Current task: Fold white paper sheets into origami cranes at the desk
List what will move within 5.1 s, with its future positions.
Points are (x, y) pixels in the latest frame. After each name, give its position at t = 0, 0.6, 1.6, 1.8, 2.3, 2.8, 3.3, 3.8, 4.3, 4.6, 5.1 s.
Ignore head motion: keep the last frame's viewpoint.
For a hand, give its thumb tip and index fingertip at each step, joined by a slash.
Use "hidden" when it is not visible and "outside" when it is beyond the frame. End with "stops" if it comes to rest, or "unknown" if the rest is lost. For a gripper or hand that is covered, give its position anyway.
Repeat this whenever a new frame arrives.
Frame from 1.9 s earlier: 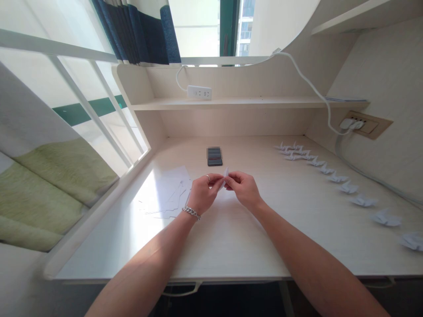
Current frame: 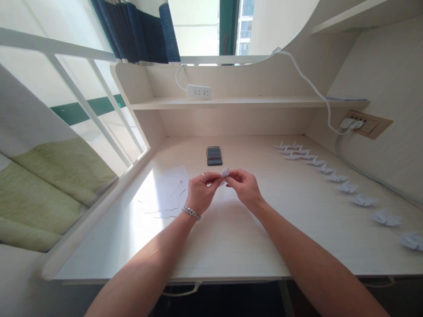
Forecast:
partly folded white paper crane: (225, 174) (223, 183) (224, 187) (225, 189) (225, 190) (228, 187) (222, 184) (222, 175) stops
left hand: (223, 179)/(222, 177) (223, 179)/(221, 182) (227, 181)/(223, 187) (228, 182)/(223, 189) (228, 186)/(224, 192) (228, 189)/(226, 189) (220, 179)/(214, 172) (227, 180)/(222, 177) (223, 179)/(217, 175) stops
right hand: (224, 177)/(224, 176) (222, 181)/(223, 180) (223, 179)/(223, 179) (223, 179)/(226, 181) (224, 180)/(228, 177) (228, 176)/(232, 173) (221, 185)/(225, 187) (224, 176)/(225, 179) (223, 180)/(227, 178) stops

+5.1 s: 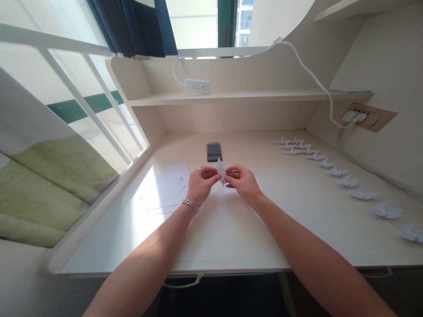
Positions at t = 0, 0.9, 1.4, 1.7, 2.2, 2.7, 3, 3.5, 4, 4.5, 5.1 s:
partly folded white paper crane: (221, 171) (223, 178) (223, 180) (223, 180) (222, 181) (222, 181) (225, 180) (223, 176) (223, 176) (218, 174) (223, 178)
left hand: (223, 176)/(216, 172) (224, 181)/(223, 178) (221, 183)/(223, 179) (224, 179)/(223, 177) (223, 180)/(222, 177) (222, 179)/(221, 176) (224, 179)/(219, 175) (223, 175)/(214, 172) (224, 179)/(217, 172) (219, 174)/(213, 169) (224, 179)/(221, 177)

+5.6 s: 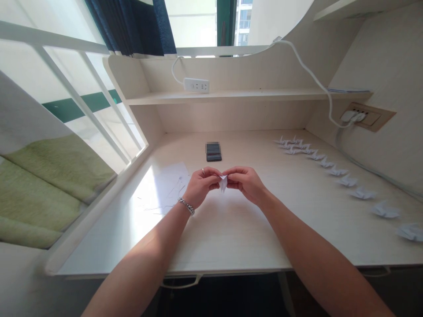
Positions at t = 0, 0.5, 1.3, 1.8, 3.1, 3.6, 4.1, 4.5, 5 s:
partly folded white paper crane: (223, 182) (223, 181) (222, 184) (222, 182) (219, 171) (221, 170) (220, 169) (220, 170) (223, 174)

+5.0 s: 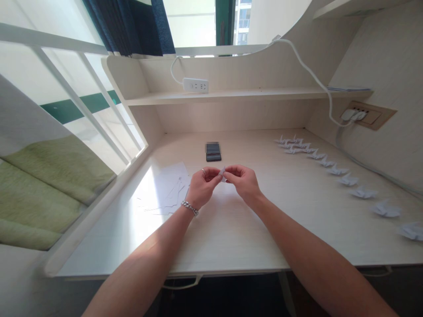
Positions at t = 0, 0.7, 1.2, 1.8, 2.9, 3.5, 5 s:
left hand: (224, 176)/(221, 174) (226, 179)/(222, 173) (224, 177)/(218, 171) (218, 170)/(219, 173) (222, 175)/(220, 172) (225, 179)/(220, 176) (221, 174)/(213, 169)
right hand: (222, 172)/(223, 171) (223, 173)/(230, 169) (221, 175)/(223, 170) (220, 175)/(222, 174) (222, 179)/(224, 178) (225, 182)/(223, 183) (223, 175)/(220, 175)

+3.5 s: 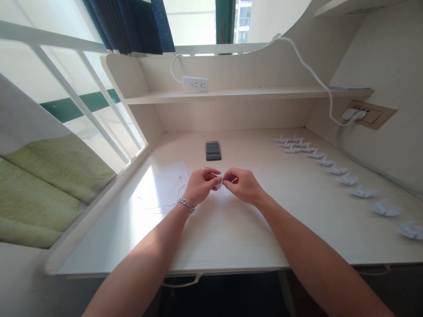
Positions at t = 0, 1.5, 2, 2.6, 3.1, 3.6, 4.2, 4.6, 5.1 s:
partly folded white paper crane: (219, 181) (219, 173) (219, 172) (219, 171) (222, 171) (222, 171) (224, 171) (223, 175) (224, 177)
left hand: (225, 178)/(220, 175) (221, 173)/(213, 168) (221, 172)/(213, 169) (222, 171)/(210, 169) (223, 175)/(216, 167) (225, 175)/(217, 167) (225, 174)/(220, 171) (224, 173)/(221, 171) (225, 175)/(222, 178)
right hand: (225, 182)/(223, 183) (223, 174)/(220, 174) (223, 174)/(224, 175) (220, 173)/(222, 175) (225, 170)/(225, 175) (224, 171)/(224, 174) (226, 169)/(226, 173) (226, 167)/(225, 172) (222, 174)/(224, 175)

